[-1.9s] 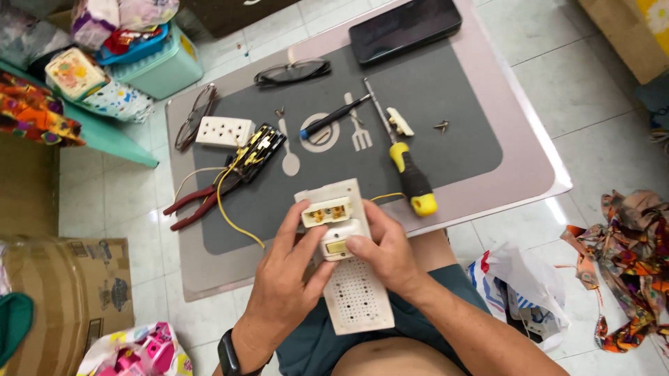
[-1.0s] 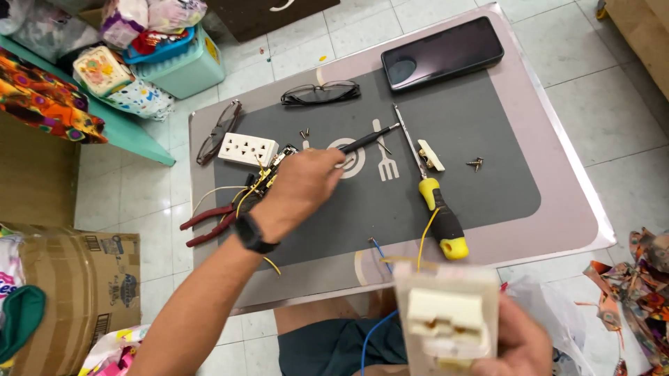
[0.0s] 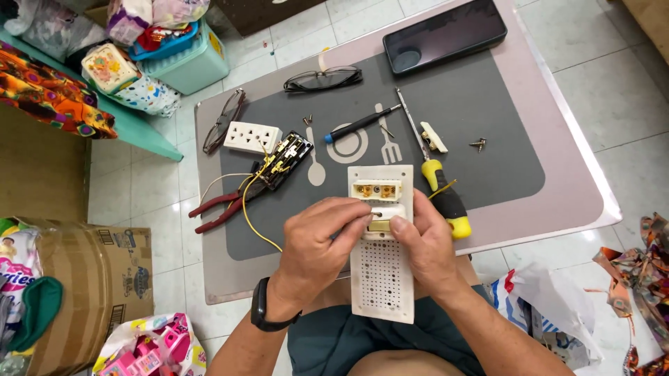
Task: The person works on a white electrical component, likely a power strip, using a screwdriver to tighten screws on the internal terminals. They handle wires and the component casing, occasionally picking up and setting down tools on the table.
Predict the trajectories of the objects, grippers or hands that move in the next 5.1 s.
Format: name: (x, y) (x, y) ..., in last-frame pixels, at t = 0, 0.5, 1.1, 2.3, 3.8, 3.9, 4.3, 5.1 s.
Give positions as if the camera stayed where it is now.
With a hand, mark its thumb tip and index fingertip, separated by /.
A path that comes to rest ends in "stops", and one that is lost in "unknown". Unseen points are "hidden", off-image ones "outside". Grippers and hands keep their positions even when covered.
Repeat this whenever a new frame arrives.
white perforated board with switch and fuse holder: (382, 244) (386, 246) (392, 268) (384, 247) (282, 222) (300, 232) (314, 226) (321, 229)
small black screwdriver with blue cap: (361, 123) (361, 123) (361, 123) (361, 123) (361, 123) (361, 123) (355, 130) (391, 219)
small metal screw: (387, 131) (387, 131) hidden (382, 235) hidden hidden hidden hidden
left hand: (364, 215)/(374, 212) (360, 201)/(370, 191) (366, 136)/(361, 145) (373, 238)/(393, 223) (287, 262)/(272, 191) (299, 268)/(289, 205) (335, 249)/(311, 201) (320, 231)/(312, 193)
right hand: (395, 217)/(395, 180) (400, 213)/(393, 182) (408, 228)/(392, 210) (402, 220)/(408, 186) (363, 125)/(341, 100) (352, 133)/(318, 113) (355, 140)/(341, 121) (367, 225)/(355, 205)

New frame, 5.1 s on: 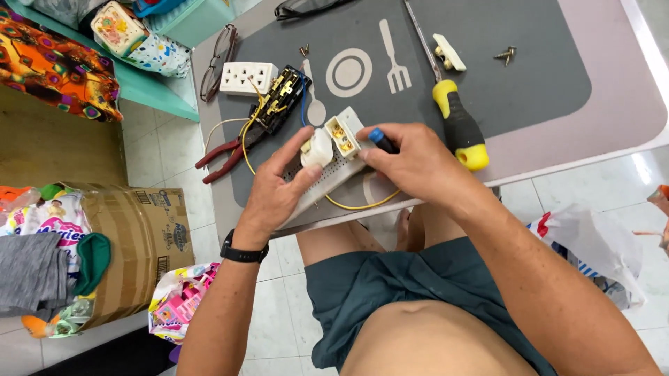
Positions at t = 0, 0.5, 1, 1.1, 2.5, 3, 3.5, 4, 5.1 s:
white perforated board with switch and fuse holder: (319, 167) (321, 172) (317, 177) (316, 176) (326, 164) (310, 166) (306, 168) (307, 169) (302, 174)
small black screwdriver with blue cap: (391, 148) (402, 163) (388, 179) (388, 178) (413, 151) (351, 181) (223, 168) (228, 167) (243, 169)
left hand: (319, 170)/(308, 130) (318, 160)/(309, 128) (320, 166)/(317, 135) (319, 162)/(316, 134) (333, 177)/(327, 139) (332, 176)/(323, 142) (331, 174)/(316, 139) (331, 175)/(317, 138) (330, 178)/(299, 131)
right hand: (367, 160)/(355, 139) (374, 152)/(362, 134) (374, 162)/(362, 138) (374, 162)/(361, 138) (381, 152)/(368, 132) (374, 114)/(357, 110) (307, 121)/(301, 107) (307, 119)/(301, 109) (286, 110)/(318, 111)

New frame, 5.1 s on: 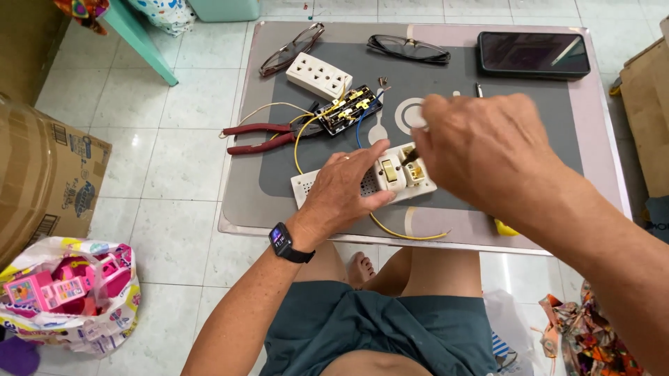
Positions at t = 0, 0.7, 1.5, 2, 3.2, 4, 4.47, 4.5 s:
white perforated board with switch and fuse holder: (365, 182) (364, 184) (366, 183) (366, 185) (365, 184) (415, 194) (439, 200) (439, 201)
small black screwdriver with blue cap: (414, 154) (409, 146) (415, 132) (415, 151) (482, 155) (438, 280) (472, 279) (473, 279)
left hand: (389, 196)/(386, 143) (389, 194)/(385, 144) (390, 196)/(386, 140) (391, 197)/(384, 144) (391, 208)/(390, 147) (447, 188)/(409, 135) (426, 164)/(447, 139) (426, 163)/(445, 140)
right hand: (421, 120)/(447, 133) (412, 139)/(431, 120) (402, 113)/(446, 108) (403, 128)/(434, 128) (474, 128)/(519, 165) (421, 235)/(411, 243) (459, 234)/(437, 234) (458, 234)/(437, 234)

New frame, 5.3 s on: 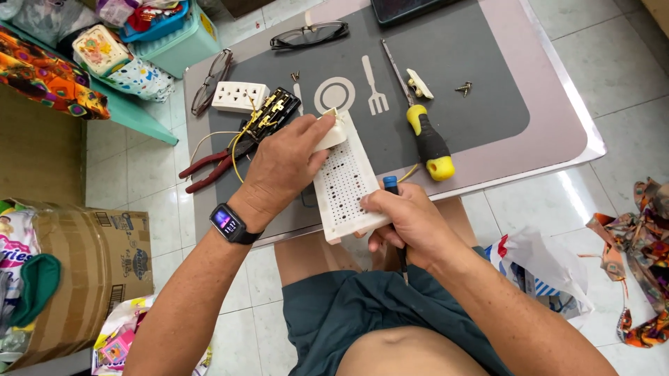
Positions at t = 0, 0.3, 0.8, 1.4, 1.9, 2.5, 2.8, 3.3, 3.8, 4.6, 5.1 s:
white perforated board with switch and fuse holder: (343, 175) (343, 176) (344, 177) (343, 177) (348, 183) (339, 185) (335, 187) (334, 186) (333, 187) (329, 188) (327, 188)
small black screwdriver with blue cap: (398, 232) (399, 231) (397, 232) (395, 233) (401, 242) (373, 141) (336, 142) (323, 140) (316, 142) (305, 147) (304, 144)
left hand: (325, 151)/(333, 118) (332, 149)/(337, 120) (330, 147)/(335, 119) (325, 145)/(329, 124) (330, 162)/(333, 145) (326, 165)/(326, 151) (331, 171)/(324, 152) (333, 168)/(324, 153) (331, 167)/(323, 152) (328, 172)/(315, 157) (323, 172)/(316, 156)
right hand: (360, 200)/(353, 198) (361, 198)/(353, 199) (361, 201)/(352, 199) (360, 201)/(353, 198) (366, 199)/(366, 227) (377, 113)/(361, 85) (334, 126)/(339, 86) (324, 127)/(324, 107) (317, 131)/(310, 111) (289, 127)/(324, 114) (298, 137)/(317, 114)

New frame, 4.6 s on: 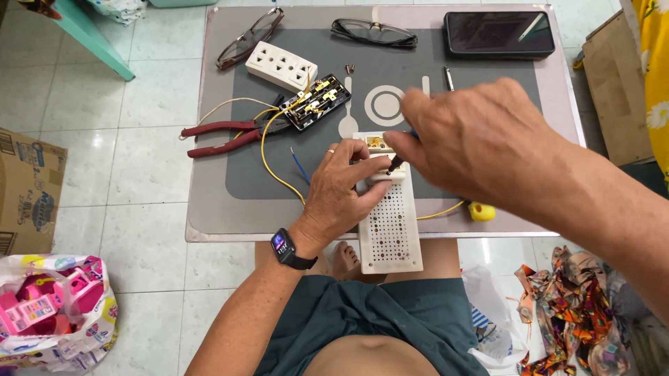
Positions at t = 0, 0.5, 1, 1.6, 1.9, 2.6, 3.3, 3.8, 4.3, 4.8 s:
right hand: (394, 131)/(434, 130) (402, 144)/(429, 127) (405, 143)/(451, 143) (413, 160)/(429, 146) (412, 145)/(431, 115) (407, 155)/(436, 137) (395, 156)/(429, 142) (397, 153)/(439, 151) (400, 160)/(442, 148) (400, 162)/(433, 154)

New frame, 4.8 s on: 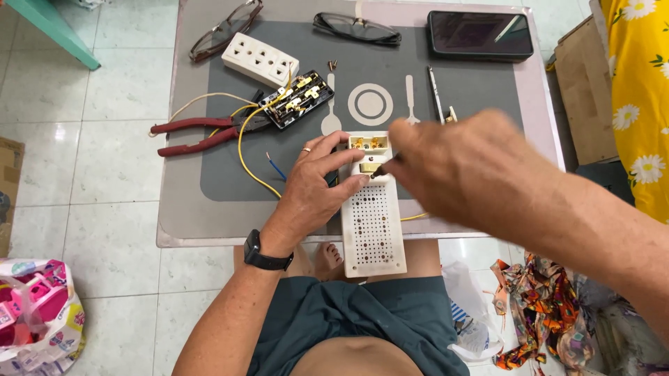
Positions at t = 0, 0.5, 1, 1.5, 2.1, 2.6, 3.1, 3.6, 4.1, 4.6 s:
right hand: (384, 165)/(417, 156) (381, 154)/(419, 147) (387, 167)/(411, 154) (375, 154)/(417, 148) (385, 163)/(415, 154) (398, 165)/(415, 157) (386, 156)/(428, 157) (375, 157)/(424, 152) (378, 164)/(426, 156) (382, 157)/(405, 144)

